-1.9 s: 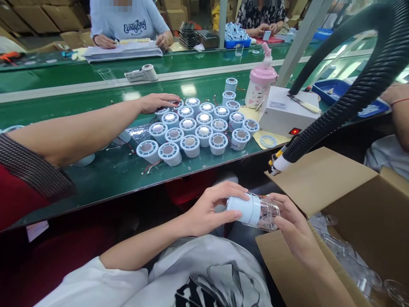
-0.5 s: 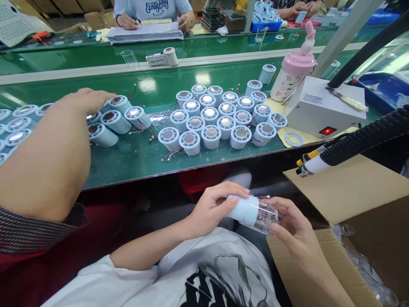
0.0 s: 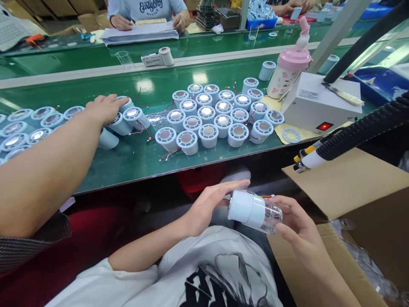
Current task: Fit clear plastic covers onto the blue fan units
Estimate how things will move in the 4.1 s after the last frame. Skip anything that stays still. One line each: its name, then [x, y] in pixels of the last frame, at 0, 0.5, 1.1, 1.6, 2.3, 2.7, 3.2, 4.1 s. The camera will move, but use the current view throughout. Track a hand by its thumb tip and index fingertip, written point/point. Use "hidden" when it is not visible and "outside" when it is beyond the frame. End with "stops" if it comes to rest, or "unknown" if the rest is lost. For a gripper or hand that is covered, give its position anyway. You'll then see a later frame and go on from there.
blue fan unit: [247, 209] [258, 215] [259, 219] [261, 221] [259, 221] [258, 215] [263, 219] [267, 225]
clear plastic cover: [267, 216] [271, 219] [272, 222] [273, 225] [270, 224] [266, 218] [266, 220] [269, 226]
left hand: [228, 185]/[250, 185] [247, 238]/[259, 191] [249, 249]/[263, 196] [246, 252]/[266, 200] [244, 247]/[266, 203] [252, 238]/[258, 200] [246, 243]/[261, 193] [256, 244]/[259, 204]
right hand: [274, 221]/[271, 202] [270, 229]/[266, 204] [272, 233]/[266, 208] [276, 217]/[266, 211] [267, 199]/[259, 235] [267, 213]/[260, 210] [270, 230]/[262, 203] [272, 241]/[276, 217]

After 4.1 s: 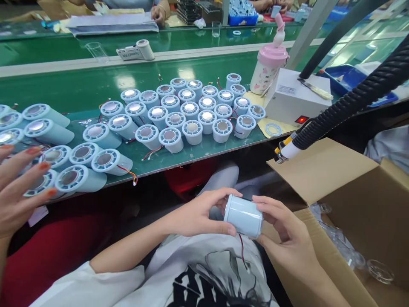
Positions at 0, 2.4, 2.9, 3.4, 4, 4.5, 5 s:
blue fan unit: [243, 216] [209, 63] stops
clear plastic cover: [246, 217] [209, 66] stops
blue fan unit: [192, 131] [192, 131] [197, 142] [217, 182] [236, 192] [245, 191] [248, 198]
clear plastic cover: hidden hidden hidden [291, 203] [248, 195] [250, 192] [255, 200]
left hand: [238, 237]/[242, 198] [192, 92]/[178, 92] [210, 147]/[199, 134] [216, 168]/[222, 179] [244, 213]/[245, 182] [246, 206]/[250, 178] [246, 219]/[257, 180]

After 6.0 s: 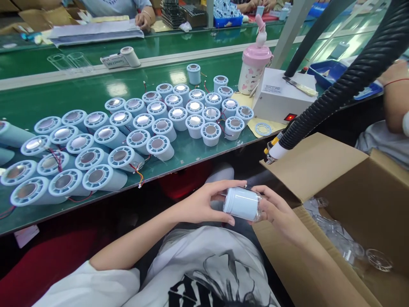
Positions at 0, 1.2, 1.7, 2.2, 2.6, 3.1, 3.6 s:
blue fan unit: [242, 204] [32, 147] [46, 147] stops
clear plastic cover: [248, 206] hidden hidden hidden [240, 197] [235, 200] [237, 199]
blue fan unit: [160, 148] [160, 148] [160, 148] [179, 160] [209, 198] [224, 198] [230, 198]
left hand: [237, 228]/[248, 185] [52, 151]/[15, 140] [113, 142]/[99, 147] [177, 171]/[169, 151] [208, 175]/[218, 190] [233, 218]/[233, 186] [232, 216]/[237, 184]

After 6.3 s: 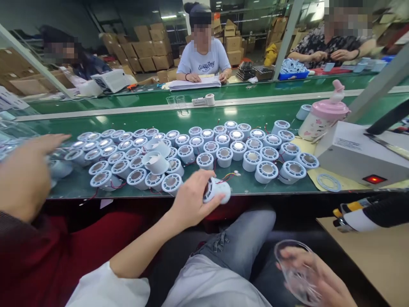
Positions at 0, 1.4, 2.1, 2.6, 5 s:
clear plastic cover: hidden [298, 254] [306, 267] [306, 270] hidden
blue fan unit: [217, 191] [286, 249] [291, 259] [290, 261] hidden
left hand: [220, 190]/[217, 180] [284, 276]/[292, 229] [278, 290]/[301, 237] [276, 291]/[301, 242] unknown

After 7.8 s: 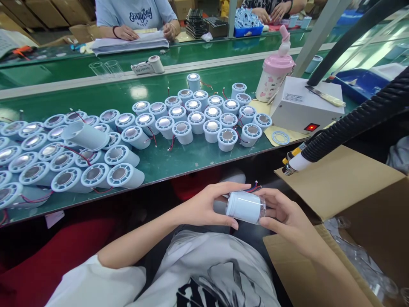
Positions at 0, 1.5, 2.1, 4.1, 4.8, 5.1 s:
blue fan unit: [243, 207] [245, 207] [259, 210] [187, 77] stops
clear plastic cover: [252, 208] [252, 209] [261, 211] [187, 79] stops
blue fan unit: hidden hidden hidden [210, 180] [227, 200] [235, 199]
clear plastic cover: hidden hidden hidden [266, 219] [268, 197] [255, 203]
left hand: [240, 233]/[252, 187] [243, 228]/[248, 189] [241, 225]/[249, 195] [215, 166]/[213, 171] [236, 186]/[236, 193] [246, 207]/[246, 194]
right hand: [258, 217]/[254, 197] [265, 210]/[259, 197] [252, 226]/[243, 202] [260, 227]/[252, 204] [259, 204]/[256, 183] [248, 211]/[249, 210]

